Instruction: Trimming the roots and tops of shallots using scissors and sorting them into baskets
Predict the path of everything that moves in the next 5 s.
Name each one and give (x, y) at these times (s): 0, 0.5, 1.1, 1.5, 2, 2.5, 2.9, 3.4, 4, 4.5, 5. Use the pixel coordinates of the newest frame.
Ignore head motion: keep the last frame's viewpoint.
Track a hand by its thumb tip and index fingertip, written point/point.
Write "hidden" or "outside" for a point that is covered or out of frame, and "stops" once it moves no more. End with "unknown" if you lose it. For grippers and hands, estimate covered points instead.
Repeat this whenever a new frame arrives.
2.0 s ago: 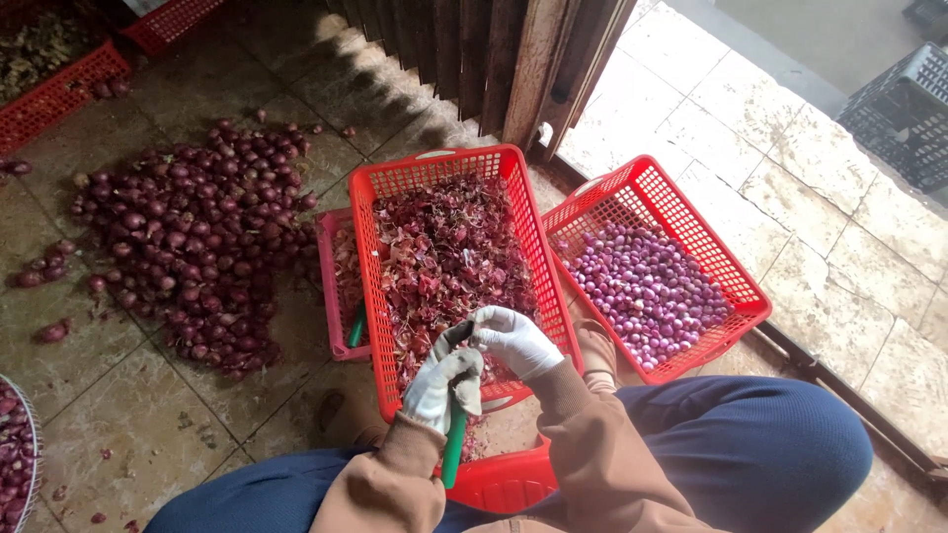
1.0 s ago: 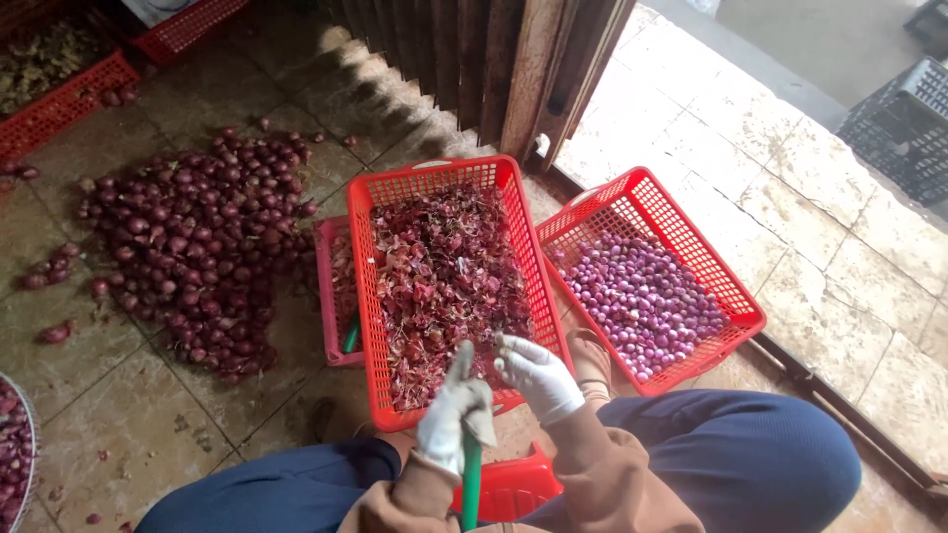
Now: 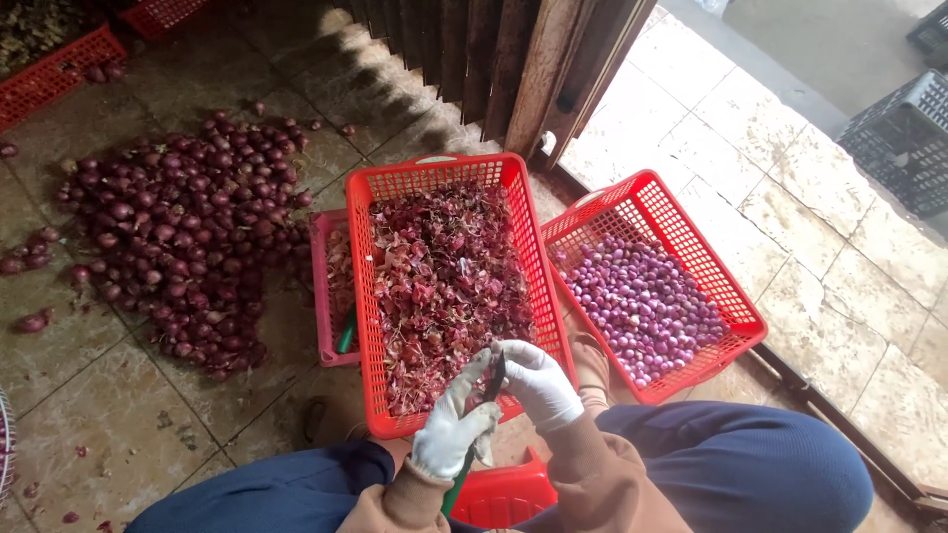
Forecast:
green-handled knife: (476, 434) (473, 433) (476, 451) (472, 442) (478, 442) (474, 442) (472, 439) (475, 446) (453, 429) stops
small purple shallot: (499, 369) (498, 374) (494, 384) (484, 376) (496, 373) (487, 374) (496, 376) (497, 371) (562, 319) hidden hidden
left hand: (494, 415)/(487, 354) (494, 406)/(485, 358) (487, 415)/(494, 367) (460, 397)/(468, 423) (497, 416)/(490, 361) (477, 403)/(480, 357) (491, 415)/(490, 359) (489, 411)/(488, 358) (449, 386)/(439, 342) (436, 381)/(420, 341) (445, 386)/(432, 340)
right hand: (504, 366)/(497, 352) (502, 368)/(498, 356) (498, 374)/(496, 365) (495, 374)/(492, 359) (504, 368)/(502, 362) (499, 369)/(488, 353) (506, 369)/(498, 356) (506, 366)/(492, 329) (563, 325)/(560, 305) (561, 323)/(544, 304) (516, 336)/(515, 333)

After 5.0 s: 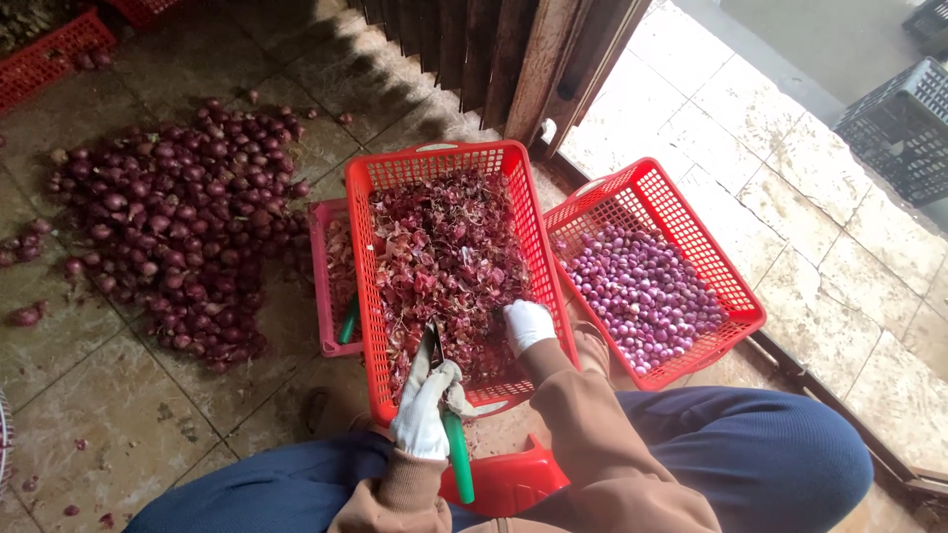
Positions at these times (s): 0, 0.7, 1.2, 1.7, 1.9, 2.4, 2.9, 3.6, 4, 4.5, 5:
green-handled knife: (449, 413) (457, 411) (463, 415) (440, 404) (444, 402) (466, 411) (381, 388) (381, 387) (380, 389) (433, 398) (372, 387)
left hand: (446, 374)/(433, 329) (454, 373)/(440, 329) (464, 374)/(455, 329) (438, 376)/(418, 332) (425, 361)/(420, 326) (467, 373)/(453, 329) (365, 359)/(346, 338) (348, 352)/(364, 346) (343, 351)/(366, 340) (421, 349)/(420, 332) (344, 360)/(359, 352)
right hand: (515, 326)/(513, 322) (511, 326)/(503, 317) (547, 308)/(537, 308) (481, 330)/(478, 332) (477, 336)/(475, 333) (488, 342)/(482, 333) (446, 365)/(420, 355) (432, 341)/(430, 345) (466, 335)/(450, 332) (486, 330)/(488, 283) (411, 367)/(398, 362)

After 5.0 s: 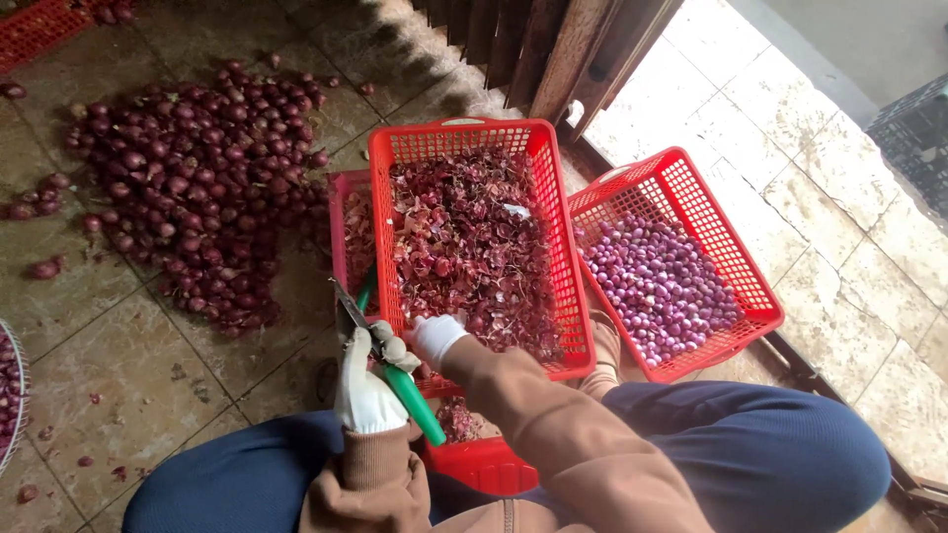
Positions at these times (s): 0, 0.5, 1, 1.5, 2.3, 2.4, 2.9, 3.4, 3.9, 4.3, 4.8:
green-handled knife: (387, 363) (468, 390) (488, 386) (482, 395) (468, 387) (457, 380) (481, 377) (484, 379) (480, 396) (488, 382) (488, 396)
small purple shallot: hidden (475, 312) (502, 325) (494, 330) (498, 332) (501, 325) (498, 335) (504, 332) (497, 329) (508, 334) (505, 325)
left hand: (360, 334)/(375, 327) (475, 360)/(458, 301) (500, 369)/(488, 315) (483, 355)/(498, 327) (469, 345)/(468, 312) (461, 341)/(446, 307) (497, 357)/(485, 315) (499, 362)/(492, 323) (491, 367)/(479, 306) (501, 365)/(496, 323) (500, 377)/(493, 316)
right hand: (422, 347)/(409, 341) (487, 318)/(471, 297) (512, 324)/(511, 313) (503, 336)/(502, 324) (506, 333)/(499, 320) (507, 325)/(504, 314) (509, 326)/(494, 320) (510, 327)/(497, 321) (513, 333)/(494, 312) (510, 337)/(507, 323) (514, 332)/(506, 313)

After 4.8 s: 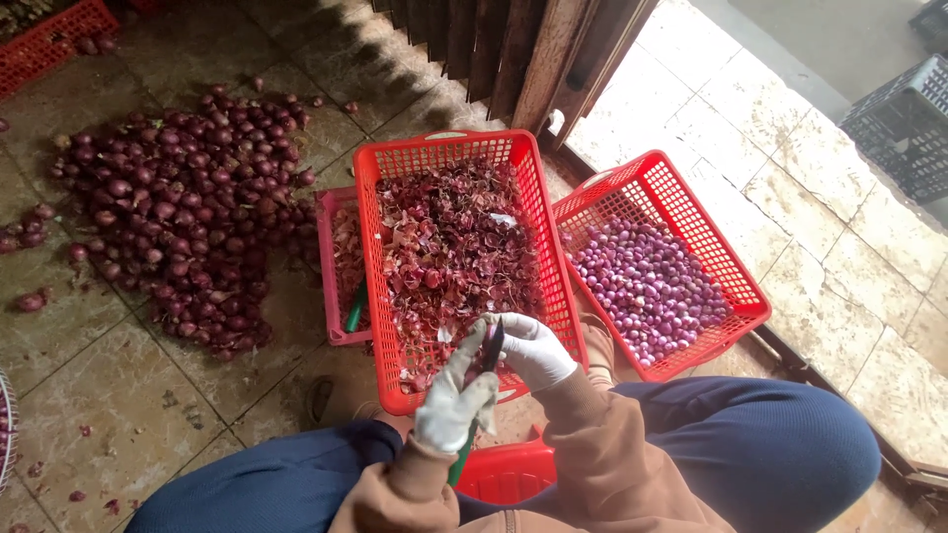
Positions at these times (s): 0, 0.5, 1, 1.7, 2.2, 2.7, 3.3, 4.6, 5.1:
green-handled knife: (476, 403) (460, 400) (476, 397) (469, 406) (470, 411) (468, 409) (476, 407) (431, 376) (437, 379)
left hand: (487, 384)/(478, 323) (456, 356)/(452, 320) (493, 379)/(490, 335) (470, 371)/(464, 323) (478, 380)/(475, 324) (474, 374)/(470, 325) (492, 388)/(492, 332) (430, 355)/(406, 314) (424, 350)/(406, 313)
right hand: (500, 338)/(491, 320) (497, 341)/(484, 320) (504, 338)/(495, 330) (496, 339)/(482, 321) (499, 350)/(501, 330) (501, 345)/(493, 299) (501, 349)/(499, 292) (526, 306)/(519, 302) (472, 336)/(463, 326)

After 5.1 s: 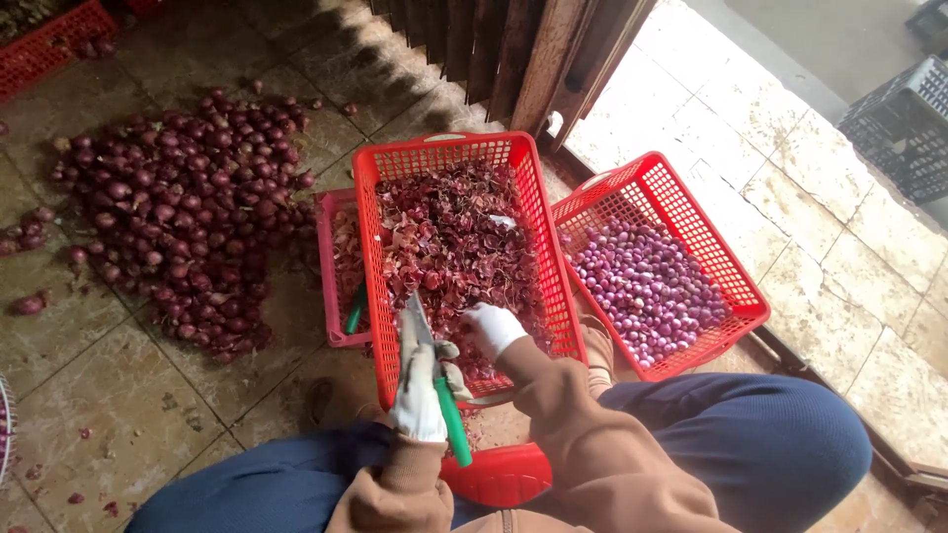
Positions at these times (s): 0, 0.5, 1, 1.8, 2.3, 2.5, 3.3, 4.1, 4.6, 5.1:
green-handled knife: (438, 379) (472, 394) (466, 396) (477, 389) (473, 406) (481, 404) (480, 407) (467, 398) (475, 402) (464, 409)
small purple shallot: (465, 320) (496, 330) (494, 321) (496, 337) (494, 336) (497, 330) (497, 333) (487, 335) stops
left hand: (425, 350)/(407, 313) (486, 374)/(474, 323) (472, 363)/(464, 313) (492, 379)/(489, 340) (488, 376)/(481, 319) (498, 385)/(487, 325) (493, 384)/(490, 328) (474, 368)/(470, 323) (482, 373)/(476, 327) (472, 374)/(477, 325)
right hand: (473, 337)/(463, 326) (491, 346)/(485, 326) (502, 323)/(495, 313) (502, 340)/(486, 324) (505, 335)/(490, 318) (506, 338)/(493, 310) (500, 343)/(490, 309) (501, 340)/(489, 319) (497, 341)/(493, 324) (497, 343)/(485, 305)

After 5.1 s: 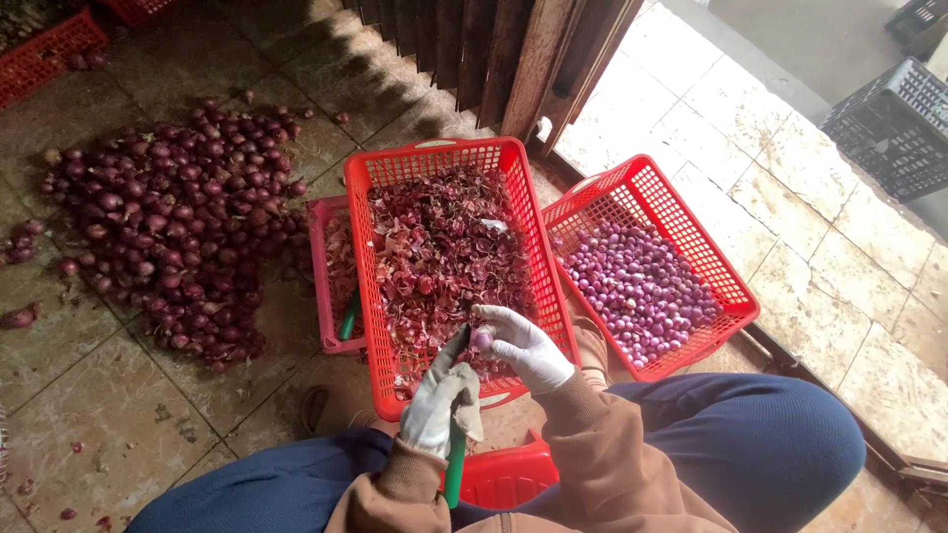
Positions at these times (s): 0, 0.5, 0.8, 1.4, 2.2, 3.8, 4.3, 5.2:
green-handled knife: (459, 415) (463, 406) (456, 403) (458, 406) (460, 408) (412, 377) (432, 389) (456, 396)
small purple shallot: (481, 339) (482, 336) (484, 334) (482, 338) (541, 296) hidden hidden hidden
left hand: (467, 380)/(470, 331) (466, 372)/(462, 326) (457, 368)/(447, 321) (455, 367)/(448, 324) (460, 376)/(450, 324) (409, 359)/(392, 319) (424, 363)/(414, 332) (452, 364)/(445, 332)
right hand: (491, 348)/(479, 310) (492, 341)/(480, 320) (495, 339)/(483, 322) (494, 343)/(487, 322) (547, 304)/(546, 292) (554, 313)/(557, 310) (553, 291)/(551, 284) (595, 282)/(595, 258)

